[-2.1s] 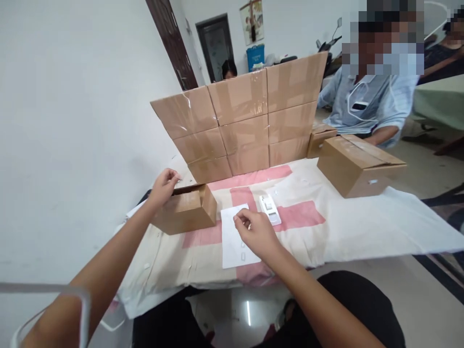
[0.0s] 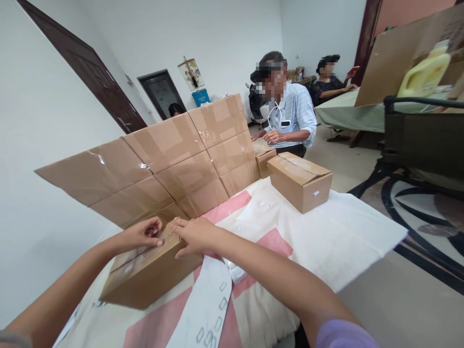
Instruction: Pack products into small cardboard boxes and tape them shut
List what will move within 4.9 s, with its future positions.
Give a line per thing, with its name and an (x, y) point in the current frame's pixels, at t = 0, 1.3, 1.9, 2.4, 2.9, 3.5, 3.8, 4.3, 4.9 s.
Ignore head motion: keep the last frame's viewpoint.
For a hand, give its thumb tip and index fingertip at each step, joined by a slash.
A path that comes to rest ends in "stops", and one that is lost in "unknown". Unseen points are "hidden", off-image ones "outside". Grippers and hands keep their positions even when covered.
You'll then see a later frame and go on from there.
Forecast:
white label sheet: (205, 307) (205, 307) (205, 307) (205, 307) (198, 328) (206, 306) (200, 292) (206, 315) (207, 325)
left hand: (165, 242)/(159, 232) (167, 235)/(175, 227) (170, 241)/(172, 225) (168, 227)/(173, 227) (151, 272)/(155, 266) (198, 298)/(196, 282) (212, 313)/(204, 275) (212, 314)/(207, 287) (212, 315)/(210, 290)
right hand: (173, 259)/(172, 230) (174, 261)/(173, 235) (174, 262)/(174, 234) (172, 260)/(168, 226) (190, 303)/(190, 279) (193, 284)/(193, 274) (200, 262)/(199, 257) (216, 287)/(214, 287) (225, 304)/(217, 296)

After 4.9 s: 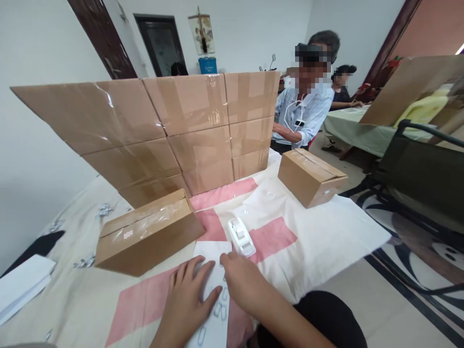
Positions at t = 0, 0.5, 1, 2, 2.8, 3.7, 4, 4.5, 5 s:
small cardboard box: (147, 233) (147, 233) (147, 233) (159, 239) (159, 242) (160, 242) (160, 242) (159, 241) hidden
white label sheet: (212, 293) (211, 289) (214, 315) stops
small white sticker label: hidden (222, 251) (218, 259) (191, 249) (188, 245) stops
left hand: (215, 285)/(213, 263) (218, 284)/(211, 262) (213, 263)/(218, 265) (146, 231)/(150, 210) stops
right hand: (232, 276)/(222, 269) (226, 251)/(223, 246) (221, 259)/(220, 260) (192, 249)/(193, 251) (185, 248)/(189, 247) (185, 249)/(190, 246) (186, 249)/(191, 246) (187, 247)/(190, 247) (188, 246)/(190, 246)

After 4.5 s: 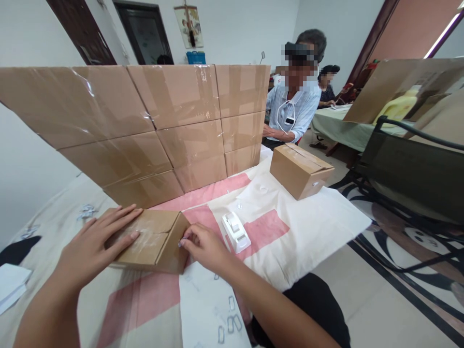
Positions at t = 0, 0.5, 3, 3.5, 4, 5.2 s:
small cardboard box: (151, 240) hidden (138, 241) (289, 182) (356, 211) (308, 178)
small cardboard box: (301, 171) (301, 171) (301, 171) (301, 171) (301, 171) (273, 146)
right hand: (181, 243)/(185, 243) (182, 242)/(185, 242) (159, 294)/(180, 214) (294, 236)/(361, 204) (350, 240)/(420, 222) (276, 154)/(283, 144)

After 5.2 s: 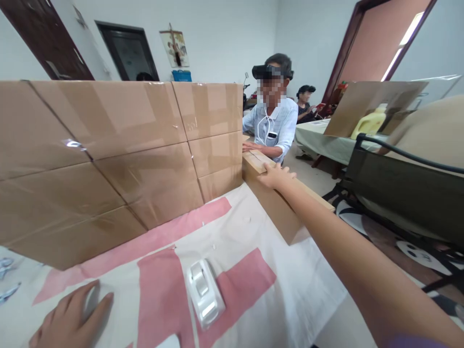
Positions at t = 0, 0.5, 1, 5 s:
small cardboard box: (294, 205) (288, 200) (280, 193) (275, 181)
small cardboard box: (254, 166) (253, 165) (250, 164) (243, 169)
right hand: (257, 177)/(265, 164) (253, 173)/(260, 160) (248, 168)/(256, 157) unknown

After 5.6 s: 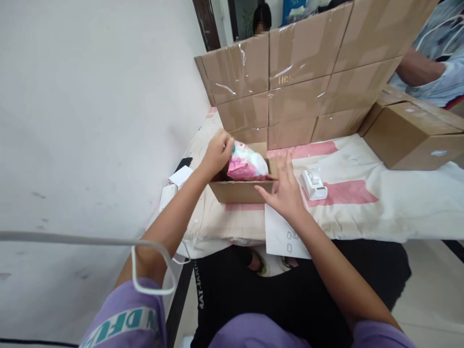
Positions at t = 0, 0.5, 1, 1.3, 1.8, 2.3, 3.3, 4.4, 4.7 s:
pink wet wipes pack: (246, 162) (246, 179) (241, 176) hidden hidden hidden hidden hidden hidden
clear tape strip: hidden hidden hidden hidden hidden hidden (327, 204) (267, 197) (247, 169)
left hand: (235, 146)/(232, 156) (233, 185)/(244, 175) (220, 159)/(218, 158) (226, 177)/(220, 150) (242, 177)/(241, 166) (314, 205)/(321, 177) (317, 201)/(313, 168) (262, 187)/(268, 191) (249, 166)/(248, 170)
right hand: (256, 187)/(276, 151) (261, 185)/(278, 156) (259, 178)/(260, 167) (261, 173)/(280, 150) (340, 163)/(338, 164) (324, 173)/(321, 185) (325, 202)/(333, 210) (279, 198)/(286, 208) (261, 174)/(261, 155)

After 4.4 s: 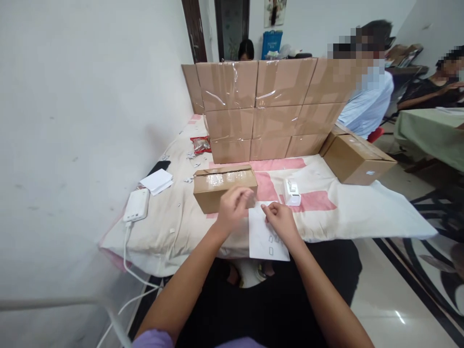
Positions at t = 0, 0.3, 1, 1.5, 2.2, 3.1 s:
clear tape strip: (256, 201) (238, 173) (242, 176) (242, 176) (242, 176) (224, 184)
left hand: (250, 192)/(254, 197) (237, 172)/(235, 176) (239, 177)/(242, 173) (272, 212)/(272, 212) (270, 206)/(267, 210) (188, 180)/(191, 177)
right hand: (263, 205)/(269, 215) (247, 180)/(248, 163) (285, 207)/(280, 202) (281, 221)/(277, 204) (285, 214)/(280, 202) (254, 195)/(250, 193)

